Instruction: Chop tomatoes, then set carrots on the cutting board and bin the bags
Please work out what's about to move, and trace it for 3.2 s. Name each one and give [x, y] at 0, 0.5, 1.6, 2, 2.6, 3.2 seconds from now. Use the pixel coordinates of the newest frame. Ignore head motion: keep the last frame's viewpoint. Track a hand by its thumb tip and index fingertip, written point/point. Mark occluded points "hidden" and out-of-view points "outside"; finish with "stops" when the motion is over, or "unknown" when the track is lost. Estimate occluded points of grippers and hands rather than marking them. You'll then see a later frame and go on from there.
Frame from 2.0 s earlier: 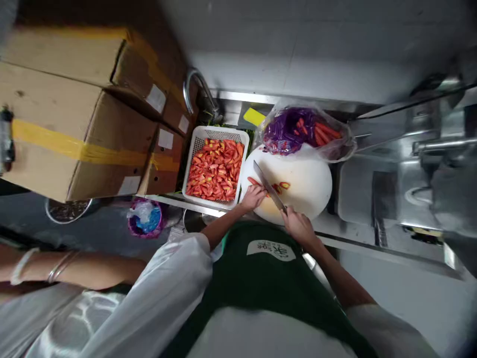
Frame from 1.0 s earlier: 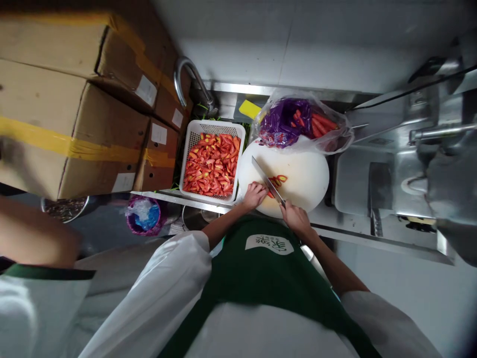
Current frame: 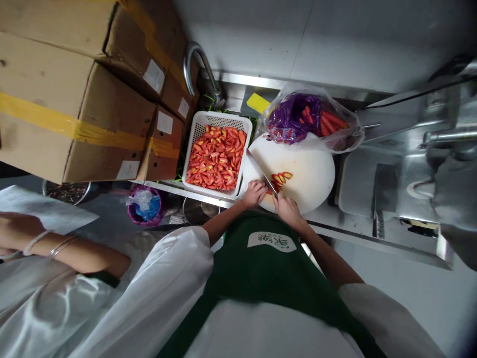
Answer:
steel cleaver: [263, 176] [261, 180] [262, 181] [268, 184] [261, 187] [314, 193]
left hand: [266, 193]/[268, 190] [265, 195]/[267, 193] [257, 197]/[259, 193] [264, 193]/[266, 191] [261, 197]/[265, 194] [287, 201]/[285, 180]
right hand: [275, 199]/[280, 199] [274, 203]/[278, 202] [277, 203]/[281, 203] [281, 211]/[285, 211] [278, 210]/[283, 211] [320, 226]/[325, 228]

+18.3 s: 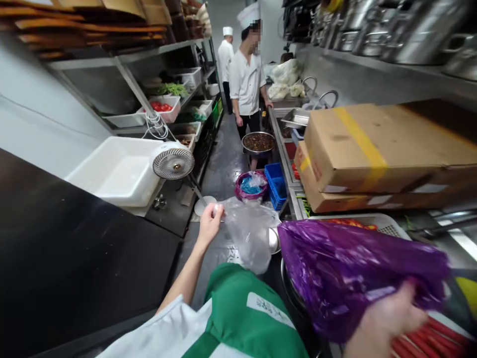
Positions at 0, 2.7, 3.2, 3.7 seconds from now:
purple plastic bag: hidden [263, 188] [272, 210] [266, 201]
clear plastic bag: [250, 231] hidden hidden [250, 194]

